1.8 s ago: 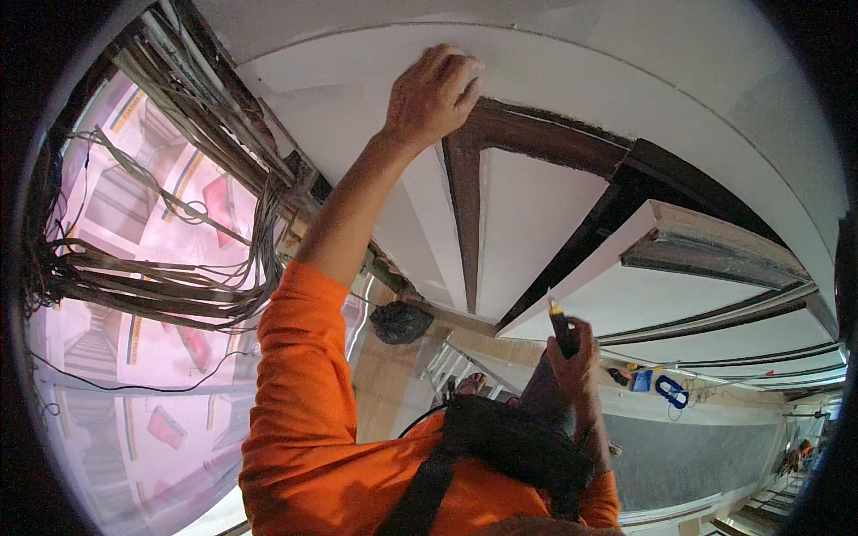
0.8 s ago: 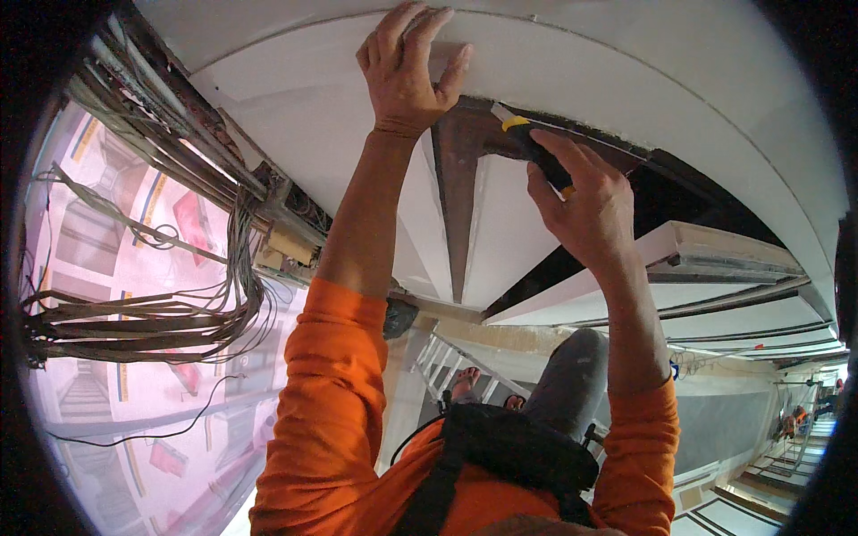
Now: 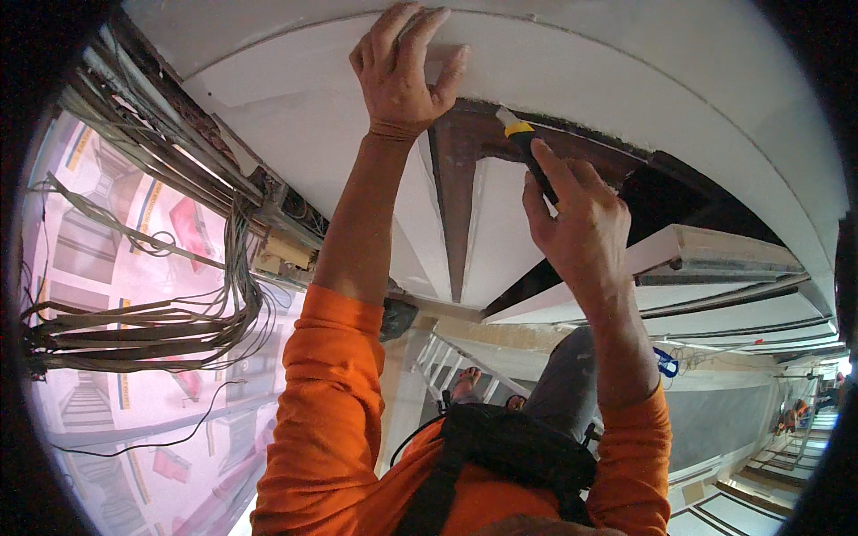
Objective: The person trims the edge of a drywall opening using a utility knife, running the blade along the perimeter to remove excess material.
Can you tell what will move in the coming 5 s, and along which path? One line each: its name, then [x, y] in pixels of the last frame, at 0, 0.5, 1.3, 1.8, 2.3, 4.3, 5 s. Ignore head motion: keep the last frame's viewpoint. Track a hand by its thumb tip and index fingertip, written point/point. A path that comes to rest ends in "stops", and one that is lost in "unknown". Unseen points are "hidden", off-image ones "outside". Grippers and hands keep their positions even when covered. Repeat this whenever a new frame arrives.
yellow and black utility knife: [530, 151] [541, 151] [520, 154] [501, 152] [548, 135] [362, 36] [364, 38]
left hand: [462, 50]/[437, 10] [462, 51]/[438, 11] [461, 48]/[439, 9] [465, 52]/[448, 16] [462, 52]/[443, 15] [388, 35]/[368, 16] [384, 30]/[372, 20]
right hand: [535, 178]/[539, 147] [544, 172]/[548, 135] [521, 184]/[525, 148] [485, 181]/[510, 136] [530, 148]/[551, 131] [512, 107]/[523, 109] [511, 104]/[523, 108]

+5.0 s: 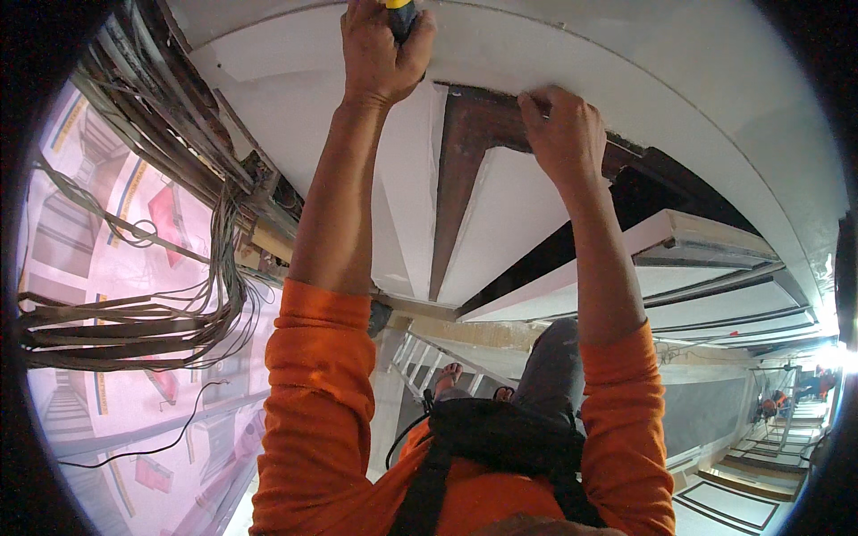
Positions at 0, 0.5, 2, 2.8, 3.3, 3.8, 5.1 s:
yellow and black utility knife: [401, 20] [398, 26] [391, 22] stops
right hand: [526, 98]/[535, 103] [532, 106]/[536, 101] [666, 117]/[676, 126] [553, 135]/[544, 108] [552, 143]/[551, 118] [604, 155]/[616, 131] [600, 129]/[605, 122]

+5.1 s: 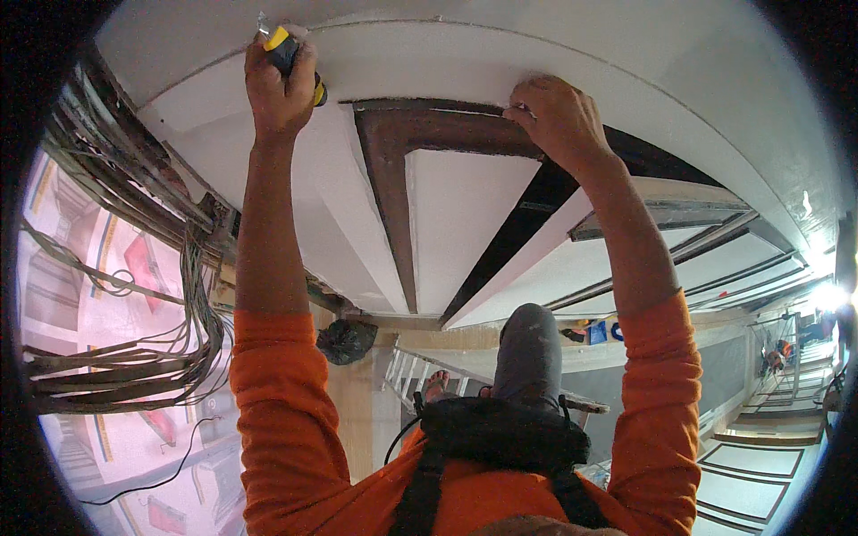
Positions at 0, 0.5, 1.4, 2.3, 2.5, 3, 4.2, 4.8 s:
yellow and black utility knife: [287, 56] [287, 56] [317, 88] [320, 89] [318, 85] [286, 53] [291, 53] [295, 51]
right hand: [514, 110]/[519, 101] [523, 102]/[525, 98] [519, 102]/[512, 95] [567, 111]/[559, 101] [582, 124]/[562, 108] [494, 207]/[483, 189] [468, 135]/[455, 110] [395, 126]/[374, 101]

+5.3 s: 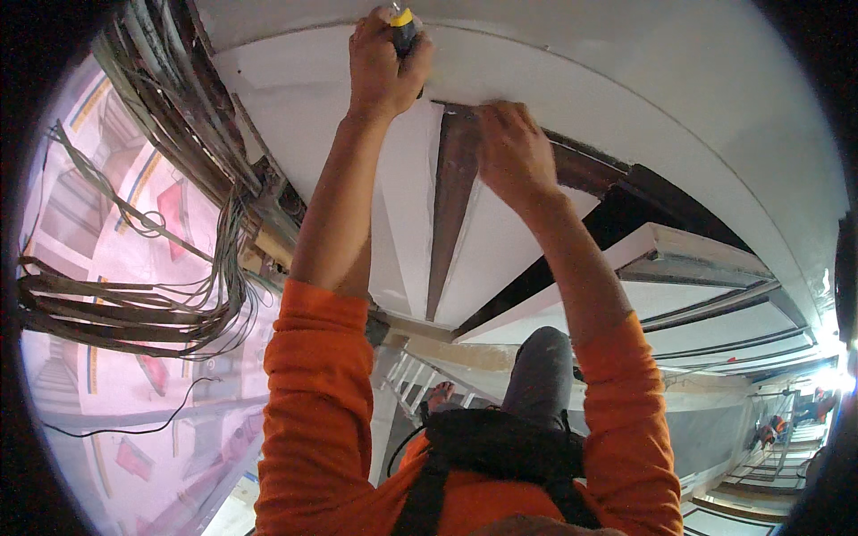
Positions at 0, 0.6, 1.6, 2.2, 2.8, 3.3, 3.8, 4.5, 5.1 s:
yellow and black utility knife: [405, 40] [405, 40] [487, 375] [504, 366] [484, 371] [474, 349] [492, 372] [501, 367] [586, 356]
left hand: [428, 39]/[419, 32] [427, 40]/[416, 29] [491, 340]/[478, 340] [592, 168]/[616, 155] [613, 194]/[603, 155] [556, 147]/[540, 103] [553, 150]/[549, 129] [538, 156]/[558, 136] [405, 384]/[401, 377]
right hand: [489, 141]/[483, 115] [562, 240]/[566, 235] [480, 390]/[479, 376] [490, 377]/[492, 383] [478, 381]/[471, 370] [466, 361]/[463, 363] [480, 383]/[483, 387] [488, 378]/[491, 382] [567, 370]/[566, 370]

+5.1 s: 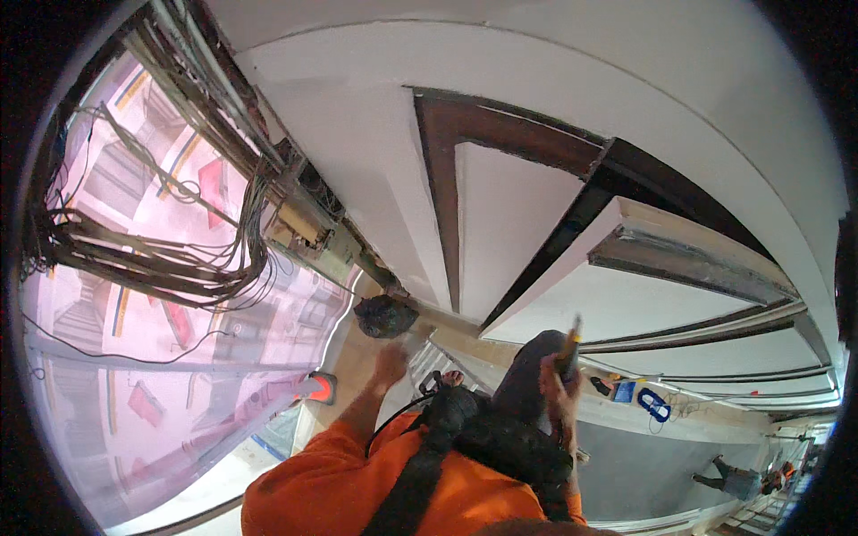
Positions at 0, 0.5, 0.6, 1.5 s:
yellow and black utility knife: [568, 352] [552, 350] [555, 352] [599, 421]
left hand: [402, 361]/[400, 355] [389, 375]/[382, 377] [398, 353]/[398, 360] [422, 189]/[417, 186]
right hand: [545, 363]/[546, 364] [535, 357]/[534, 360] [542, 359]/[542, 361] [590, 421]/[593, 427]

